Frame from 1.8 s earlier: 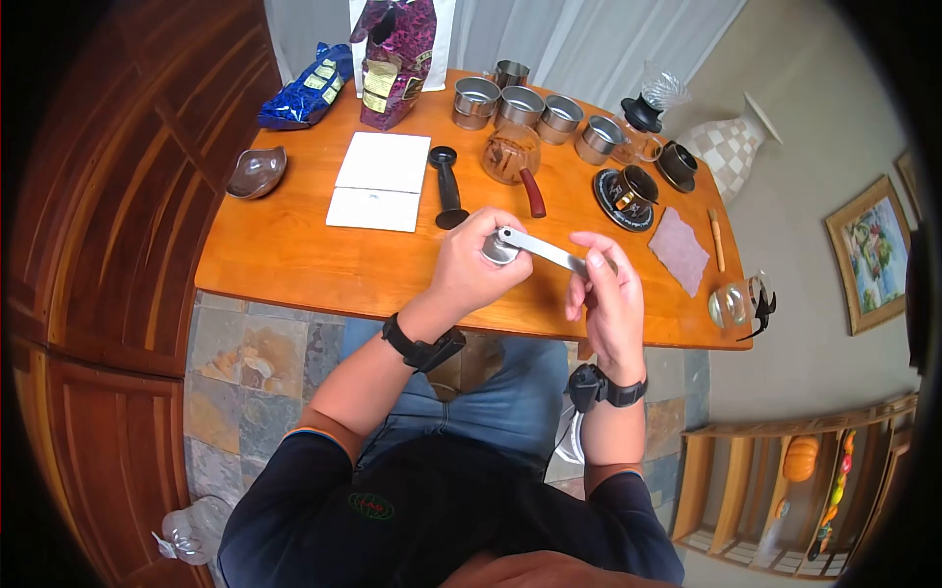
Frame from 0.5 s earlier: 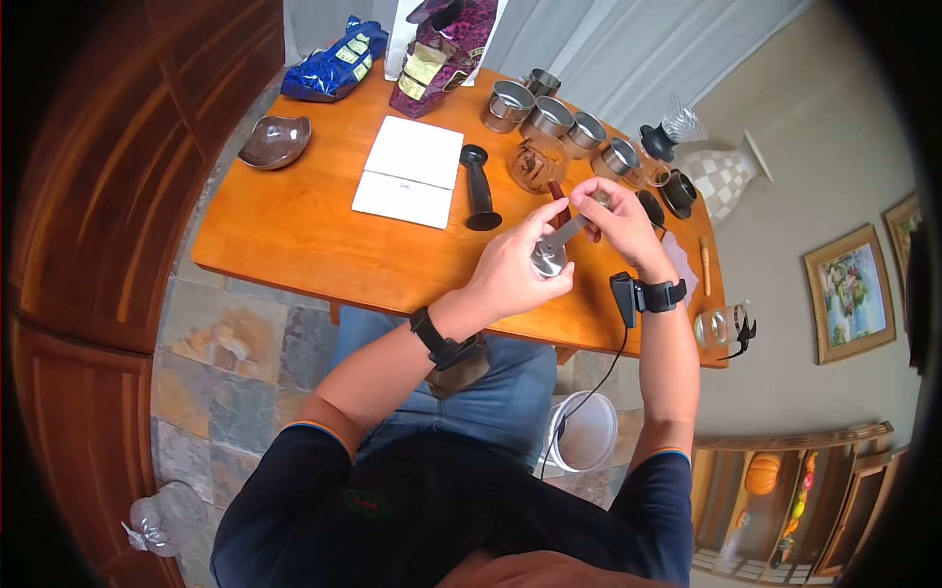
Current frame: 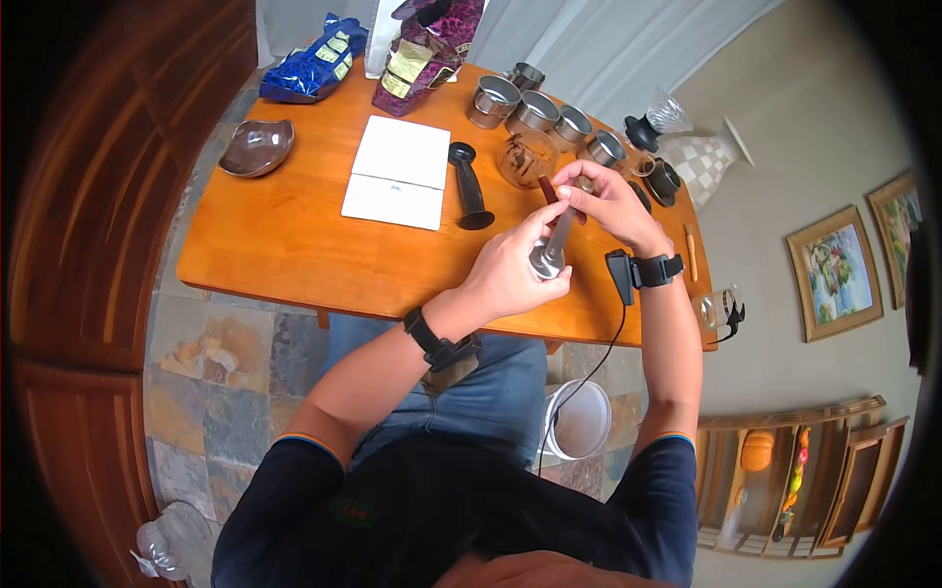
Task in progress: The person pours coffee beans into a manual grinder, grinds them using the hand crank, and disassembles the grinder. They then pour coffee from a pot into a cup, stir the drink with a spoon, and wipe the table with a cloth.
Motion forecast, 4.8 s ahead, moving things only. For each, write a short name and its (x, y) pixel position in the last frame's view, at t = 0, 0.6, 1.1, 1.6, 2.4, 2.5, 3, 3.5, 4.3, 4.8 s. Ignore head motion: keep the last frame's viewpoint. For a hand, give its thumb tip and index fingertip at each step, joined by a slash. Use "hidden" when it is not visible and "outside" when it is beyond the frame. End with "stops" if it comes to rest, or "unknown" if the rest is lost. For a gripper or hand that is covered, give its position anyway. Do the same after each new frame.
left hand: (565, 272)/(563, 202) (561, 273)/(569, 199) (565, 274)/(573, 248) (563, 276)/(568, 257) (555, 280)/(548, 195) (552, 280)/(547, 195) (549, 271)/(553, 199) (552, 270)/(558, 203) (558, 261)/(556, 206) (558, 267)/(547, 216)
right hand: (561, 189)/(557, 183) (545, 182)/(540, 173) (555, 189)/(553, 183) (532, 175)/(534, 167) (564, 186)/(573, 190) (568, 189)/(581, 197) (600, 230)/(608, 243) (600, 301)/(614, 314) (520, 331)/(548, 335) (487, 341)/(523, 332)

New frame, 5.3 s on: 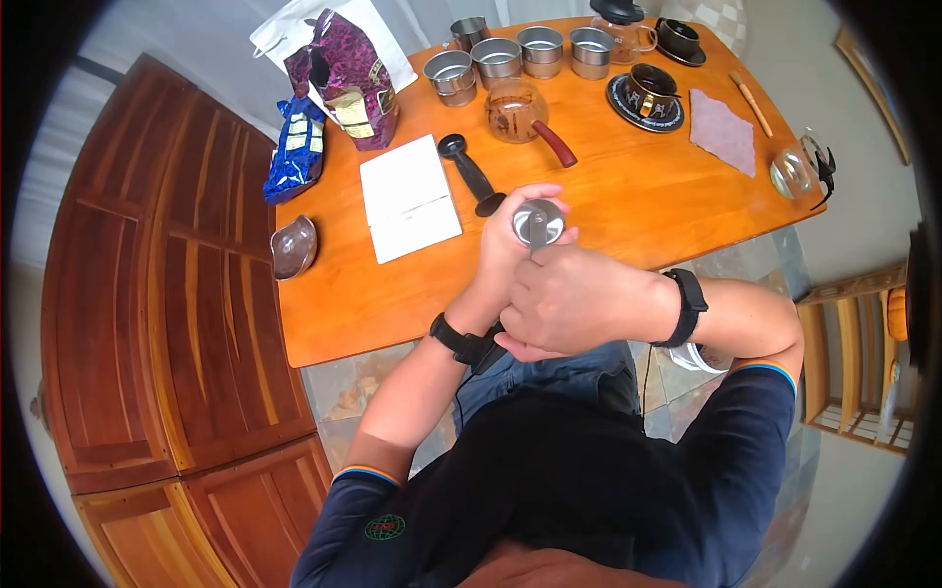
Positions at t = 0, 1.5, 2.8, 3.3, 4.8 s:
steel manual coffee grinder with crank: (537, 222) hidden (533, 230) (529, 226) (556, 232)
left hand: (576, 232)/(554, 194) (565, 245)/(553, 227) (567, 219)/(547, 186) (559, 228)/(539, 208) (579, 244)/(558, 213)
right hand: (507, 339)/(548, 314) (428, 309)/(450, 265) (423, 260)/(429, 225) (493, 144)/(516, 134) (574, 144)/(608, 150)

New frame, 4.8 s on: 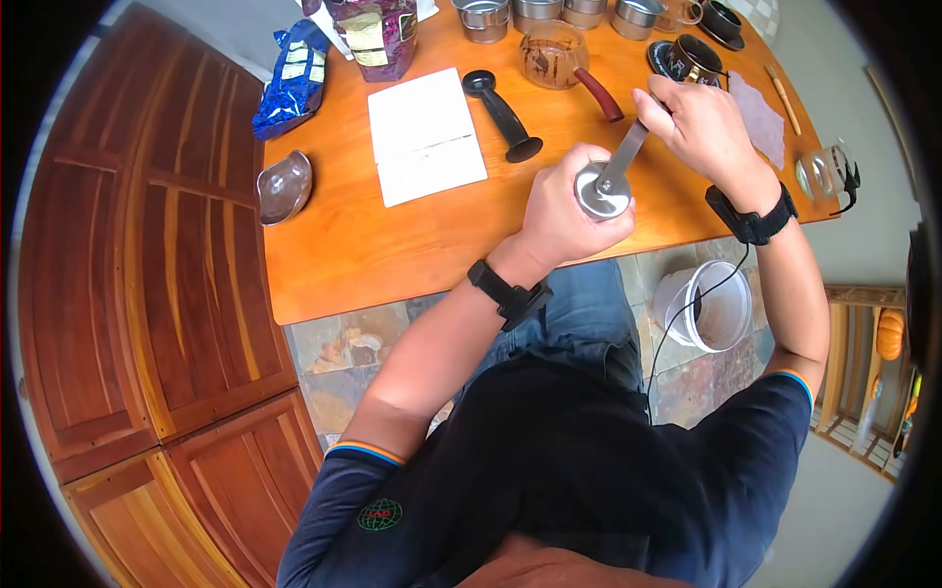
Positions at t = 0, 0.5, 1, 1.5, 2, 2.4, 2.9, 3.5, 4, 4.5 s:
steel manual coffee grinder with crank: (603, 190) (597, 188) (551, 166) (547, 168) (547, 161) (550, 161) (568, 158) (571, 186) (573, 173) (579, 173)
left hand: (627, 206)/(610, 169) (622, 207)/(602, 166) (582, 180)/(560, 147) (580, 174)/(558, 146) (584, 182)/(559, 153) (600, 205)/(579, 169) (602, 216)/(585, 178) (604, 186)/(578, 140) (600, 188)/(571, 152) (604, 188)/(572, 152)
right hand: (636, 98)/(666, 113) (629, 95)/(664, 115) (646, 171)/(684, 191) (602, 253)/(645, 264) (503, 300)/(540, 258) (497, 300)/(522, 258) (495, 276)/(520, 239) (435, 211)/(462, 164) (478, 90)/(513, 70) (494, 82)/(532, 70)

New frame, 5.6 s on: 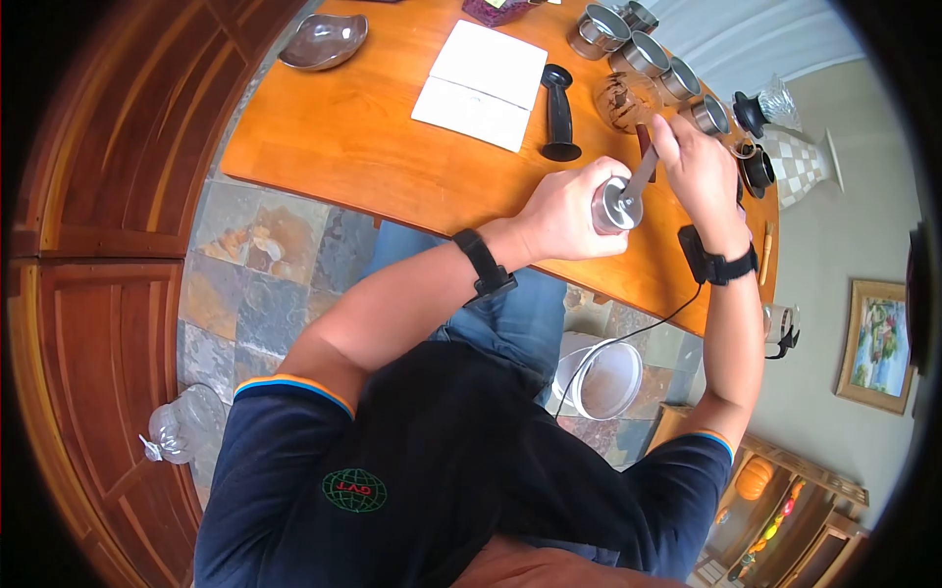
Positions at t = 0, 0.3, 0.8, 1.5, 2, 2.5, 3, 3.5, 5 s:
steel manual coffee grinder with crank: (617, 204) (612, 198) (614, 199) (620, 195) (621, 202) (621, 208) (614, 203) (615, 202) (648, 213)
left hand: (621, 233)/(624, 182) (620, 227)/(621, 178) (622, 222)/(619, 176) (619, 224)/(618, 176) (620, 233)/(625, 191) (627, 233)/(626, 184) (626, 230)/(625, 178) (629, 230)/(628, 184) (658, 249)/(672, 201)
right hand: (655, 124)/(671, 150) (684, 228)/(697, 257) (591, 286)/(624, 313) (524, 271)/(574, 261) (507, 226)/(551, 197) (590, 106)/(581, 69) (658, 131)/(665, 133) (686, 222)/(702, 247) (525, 240)/(588, 222)

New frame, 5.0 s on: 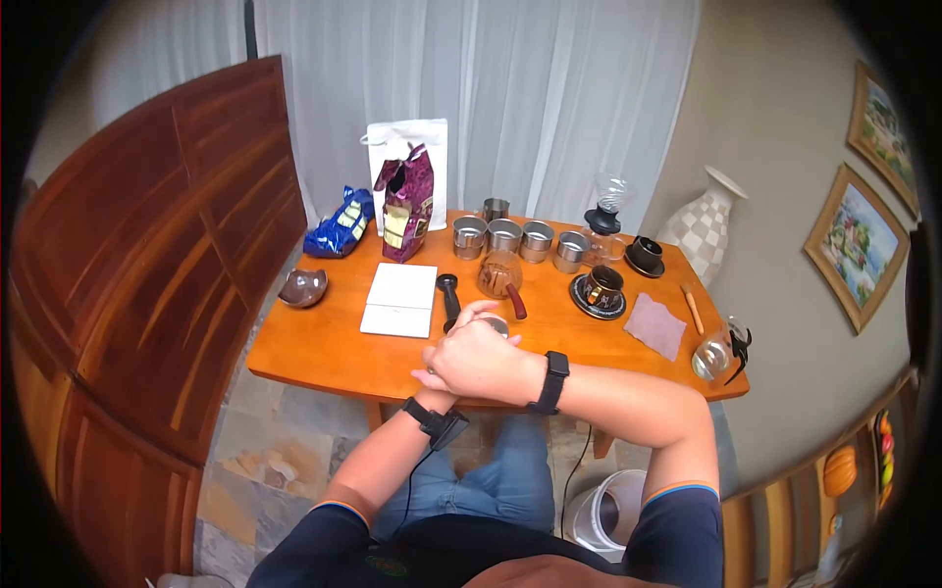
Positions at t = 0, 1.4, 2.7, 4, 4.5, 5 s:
left hand: (518, 346)/(508, 310) (508, 344)/(495, 322) (504, 337)/(490, 319) (509, 338)/(501, 325) stops
right hand: (425, 372)/(462, 349) (421, 294)/(446, 283) (488, 386)/(514, 383) (413, 317)/(434, 304) (452, 276)/(467, 271) (479, 275)/(491, 279)

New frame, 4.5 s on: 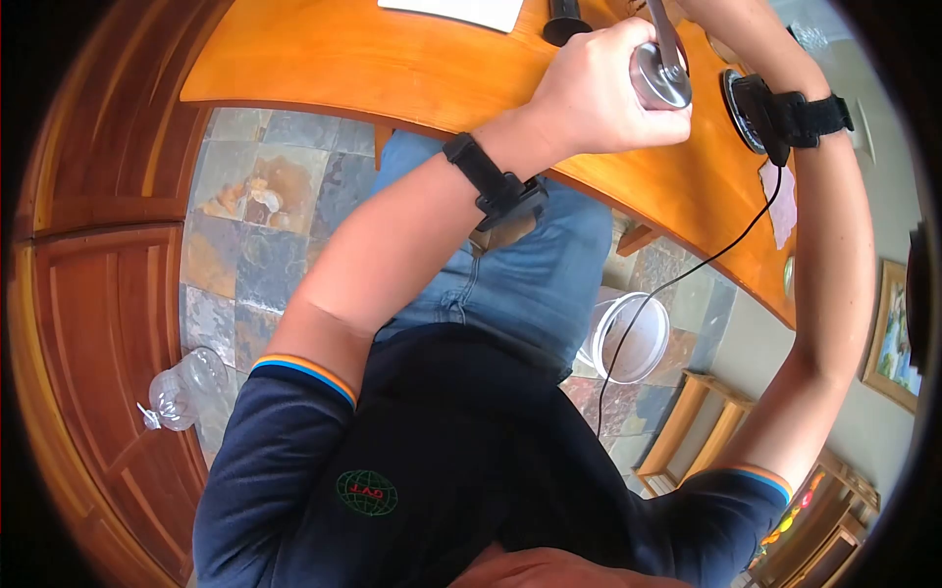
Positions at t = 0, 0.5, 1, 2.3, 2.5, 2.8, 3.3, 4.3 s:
steel manual coffee grinder with crank: (661, 76) (656, 70) (642, 81) (655, 72) (644, 61) (582, 79) (690, 94) (668, 57)
left hand: (685, 120)/(664, 63) (685, 112)/(680, 69) (671, 93)/(666, 55) (684, 91)/(667, 62) (672, 93)/(664, 65) (669, 113)/(652, 87) (691, 132)/(667, 113) (684, 76)/(660, 43)
right hand: outside outside (744, 83)/(741, 97) (599, 167)/(668, 188) (541, 132)/(615, 134) (481, 91)/(553, 67) outside (714, 21)/(719, 39)

